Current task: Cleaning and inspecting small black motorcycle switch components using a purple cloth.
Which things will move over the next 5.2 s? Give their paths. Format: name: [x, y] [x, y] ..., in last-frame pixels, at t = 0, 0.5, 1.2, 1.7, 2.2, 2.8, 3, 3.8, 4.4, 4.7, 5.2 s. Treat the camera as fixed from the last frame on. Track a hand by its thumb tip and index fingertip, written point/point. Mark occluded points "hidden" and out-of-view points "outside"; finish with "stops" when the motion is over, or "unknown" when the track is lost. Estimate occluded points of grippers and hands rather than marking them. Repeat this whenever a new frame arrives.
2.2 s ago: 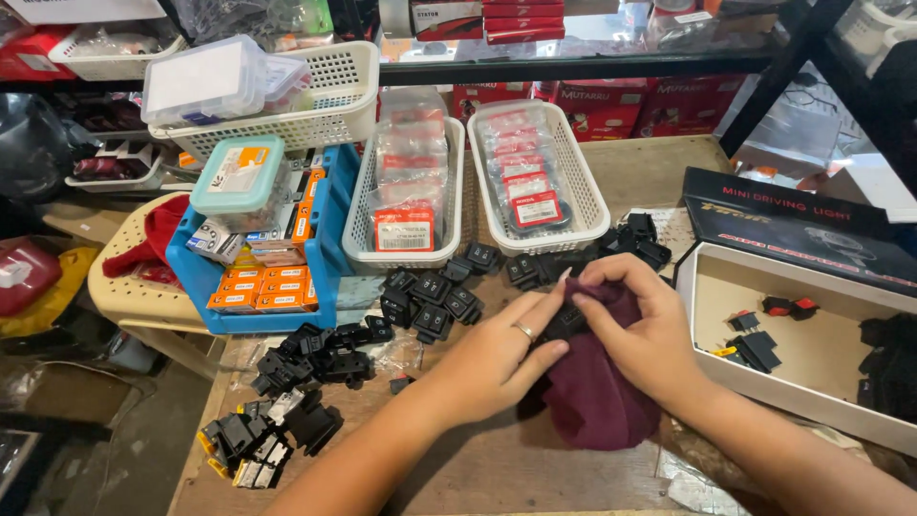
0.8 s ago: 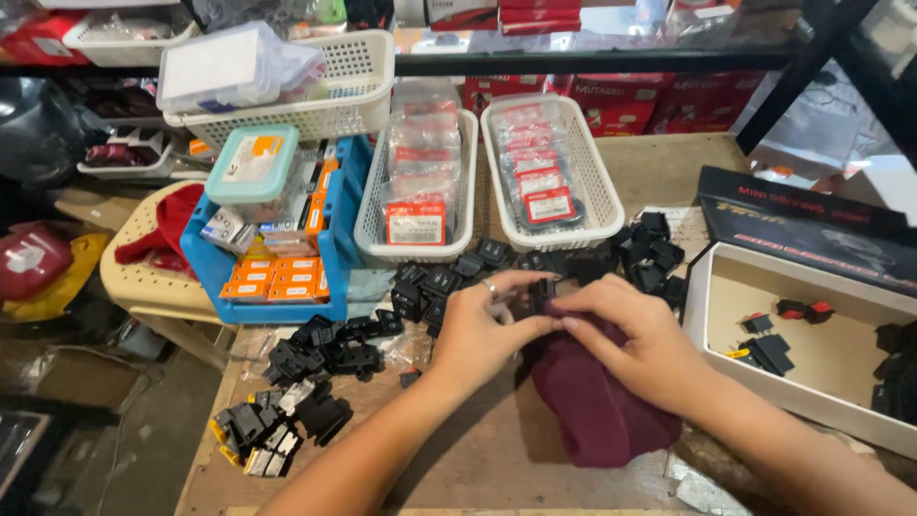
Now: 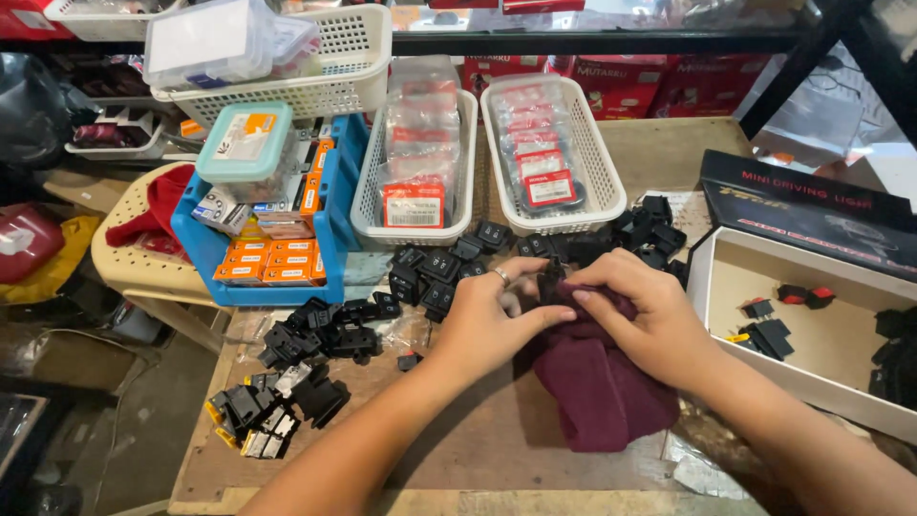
small black motorcycle switch: [552, 287] [555, 287] [550, 282] [560, 297] [558, 283] [552, 293] [554, 295] [549, 298] [549, 283] [548, 284] [559, 265]
left hand: [565, 318]/[547, 268] [575, 323]/[556, 279] [560, 318]/[548, 260] [561, 330]/[555, 278] [562, 317]/[555, 264] [560, 304]/[563, 267] [560, 305]/[567, 265] [557, 308]/[564, 266] [552, 305]/[561, 263] [558, 301]/[561, 259] [550, 295]/[559, 245]
right hand: [584, 294]/[569, 286] [591, 291]/[572, 294] [567, 309]/[572, 287] [565, 318]/[581, 307] [576, 305]/[591, 291] [581, 290]/[570, 281] [587, 292]/[576, 286] [589, 281]/[574, 280] [573, 293]/[559, 271] [576, 292]/[558, 266] [587, 300]/[559, 285]

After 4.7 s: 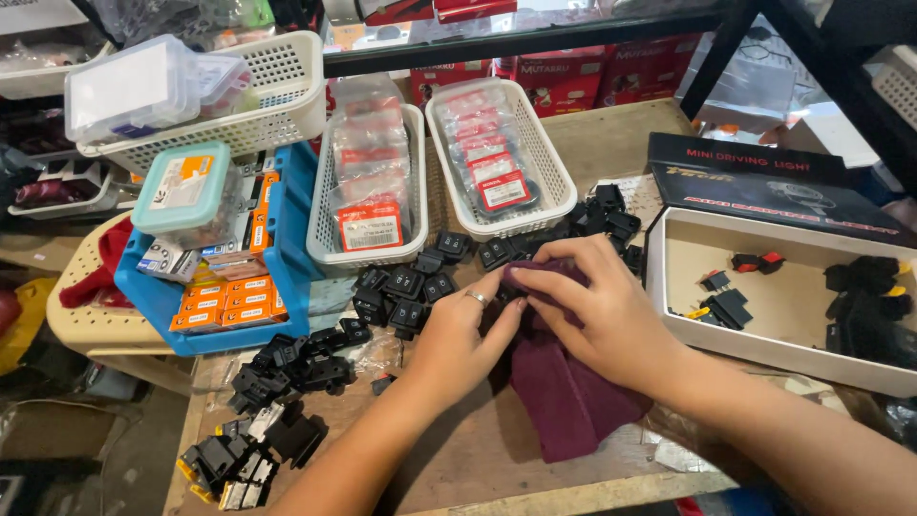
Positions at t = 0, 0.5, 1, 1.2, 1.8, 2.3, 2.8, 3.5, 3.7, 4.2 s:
small black motorcycle switch: [507, 290] [516, 269] [514, 266] [512, 269] [502, 265] [502, 262] [504, 270] [500, 265] [511, 271] [506, 275]
left hand: [519, 306]/[517, 263] [511, 300]/[513, 249] [502, 294]/[515, 246] [500, 298]/[513, 249] [498, 288]/[500, 239] [488, 285]/[502, 237] [501, 293]/[509, 245] [490, 286]/[502, 252] [495, 288]/[508, 257] [490, 284]/[504, 259]
right hand: [533, 295]/[511, 272] [546, 301]/[516, 291] [550, 296]/[520, 285] [543, 307]/[513, 295] [548, 291]/[522, 282] [563, 272]/[538, 262] [555, 283]/[526, 267] [550, 277]/[531, 257] [555, 273]/[538, 254] [555, 286]/[529, 268]

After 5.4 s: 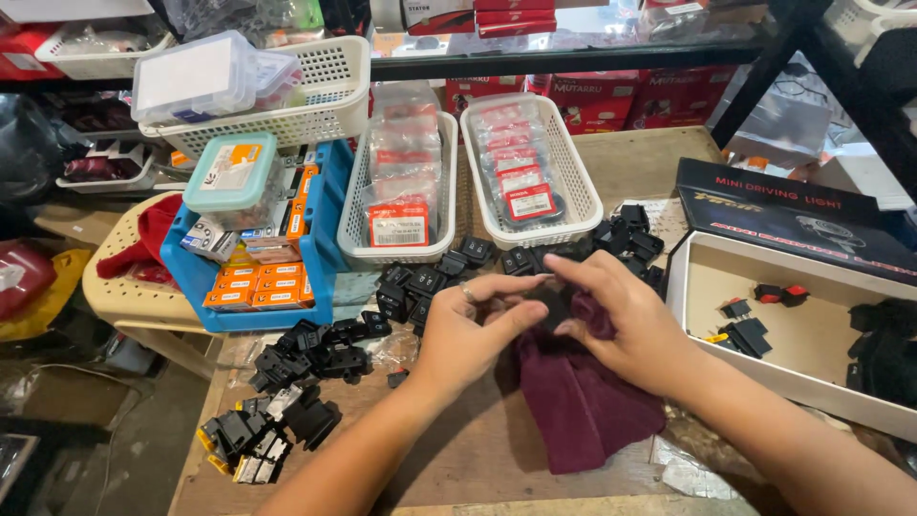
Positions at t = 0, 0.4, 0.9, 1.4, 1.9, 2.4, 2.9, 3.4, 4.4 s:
small black motorcycle switch: [550, 304] [555, 314] [560, 314] [569, 306] [561, 312] [557, 301] [559, 319] [551, 314] [543, 311]
left hand: [545, 311]/[537, 283] [546, 322]/[537, 303] [535, 303]/[547, 301] [543, 318]/[541, 297] [542, 320]/[546, 280] [537, 311]/[537, 279] [563, 337]/[559, 296] [556, 321]/[558, 284] [552, 322]/[551, 275]
right hand: [553, 322]/[551, 263] [552, 323]/[538, 290] [561, 321]/[552, 291] [569, 320]/[566, 281] [567, 327]/[551, 288] [564, 316]/[547, 275] [560, 336]/[544, 287] [548, 346]/[554, 315] [552, 334]/[544, 293]

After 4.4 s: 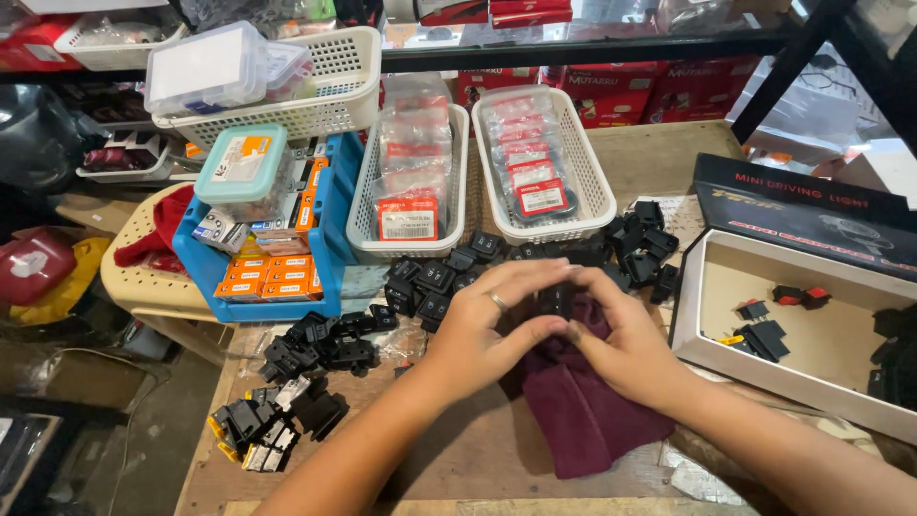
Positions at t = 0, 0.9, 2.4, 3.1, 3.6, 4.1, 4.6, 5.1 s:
small black motorcycle switch: [556, 304] [553, 320] [563, 310] [570, 282] [563, 290] [561, 284] [551, 296] [547, 293]
left hand: [565, 316]/[565, 268] [564, 312]/[568, 280] [564, 316]/[559, 269] [561, 311]/[550, 262] [553, 307]/[530, 275] [553, 301]/[527, 263] [544, 294]/[554, 264] [535, 288]/[555, 269]
right hand: [564, 328]/[557, 286] [565, 341]/[560, 332] [576, 323]/[550, 301] [578, 308]/[551, 287] [568, 318]/[549, 293] [567, 309]/[548, 280] [557, 309]/[548, 299] [556, 309]/[556, 311]

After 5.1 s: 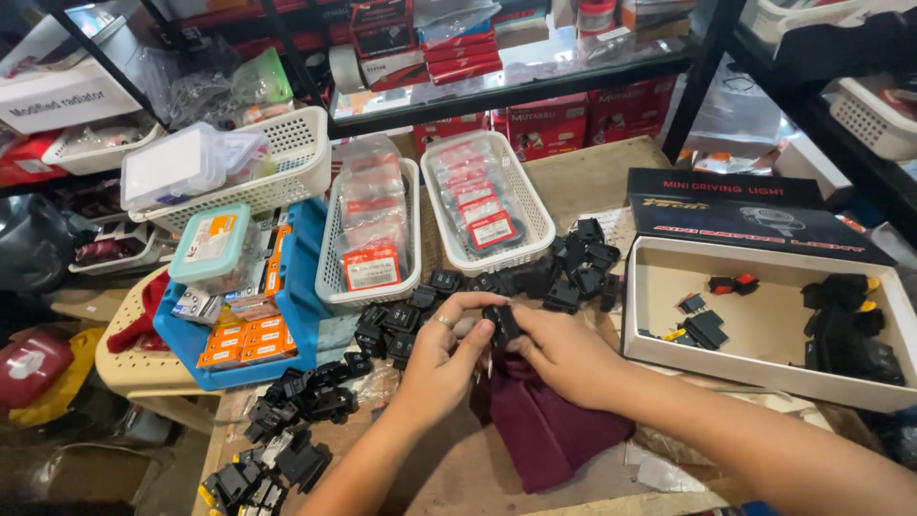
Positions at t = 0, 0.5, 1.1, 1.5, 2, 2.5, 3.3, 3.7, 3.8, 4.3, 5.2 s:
small black motorcycle switch: [500, 325] [494, 345] [505, 319] [510, 324] [511, 323] [515, 323] [513, 350] [513, 327] [515, 329] [515, 336] [501, 345]
left hand: [486, 323]/[502, 302] [481, 323]/[508, 331] [504, 335]/[498, 299] [504, 334]/[502, 301] [505, 340]/[498, 289] [508, 339]/[502, 312] [509, 345]/[512, 321] [509, 351]/[495, 307] [513, 358]/[493, 318] [508, 358]/[496, 350] [500, 347]/[500, 318]
right hand: [511, 339]/[514, 340] [505, 365]/[500, 339] [514, 336]/[506, 348] [513, 340]/[511, 350] [517, 349]/[510, 347] [518, 346]/[511, 348] [532, 363]/[523, 351] [524, 348]/[509, 312] [529, 351]/[509, 311] [533, 359]/[521, 340] [522, 360]/[531, 357]

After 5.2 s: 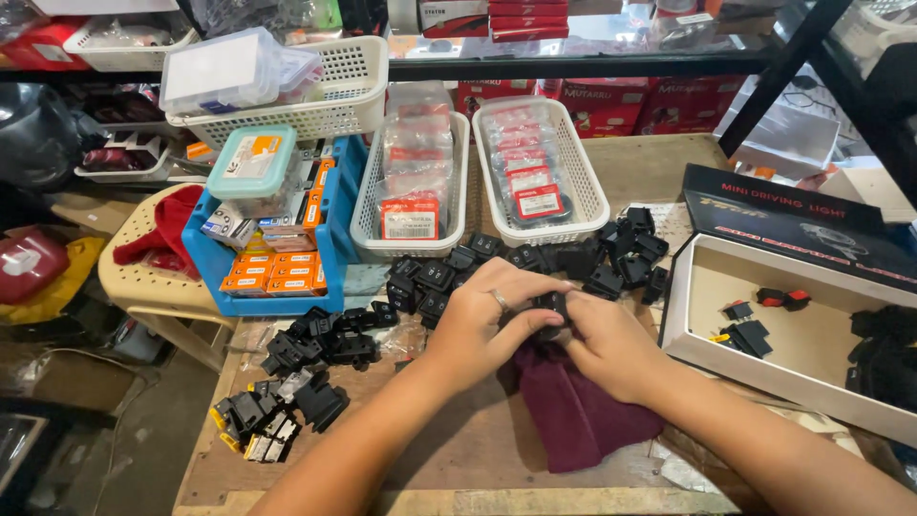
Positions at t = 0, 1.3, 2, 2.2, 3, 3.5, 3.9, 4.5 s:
purple cloth: [580, 406] [586, 393] [586, 389] [588, 367] [585, 373] [583, 377] [587, 375] [573, 402]
small black motorcycle switch: [549, 312] [554, 291] [551, 270] [551, 294] [534, 303] stops
left hand: [562, 312]/[566, 282] [544, 298]/[530, 295] [539, 295]/[546, 253] [539, 315]/[555, 277] [519, 311]/[544, 286] [524, 320]/[546, 282] [529, 322]/[545, 272] [529, 318]/[539, 274]
right hand: [559, 333]/[567, 332] [549, 326]/[554, 300] [559, 324]/[604, 236] [618, 334]/[643, 255] [578, 305]/[566, 284] [573, 303]/[559, 293] [571, 304]/[566, 286] [561, 316]/[547, 303]

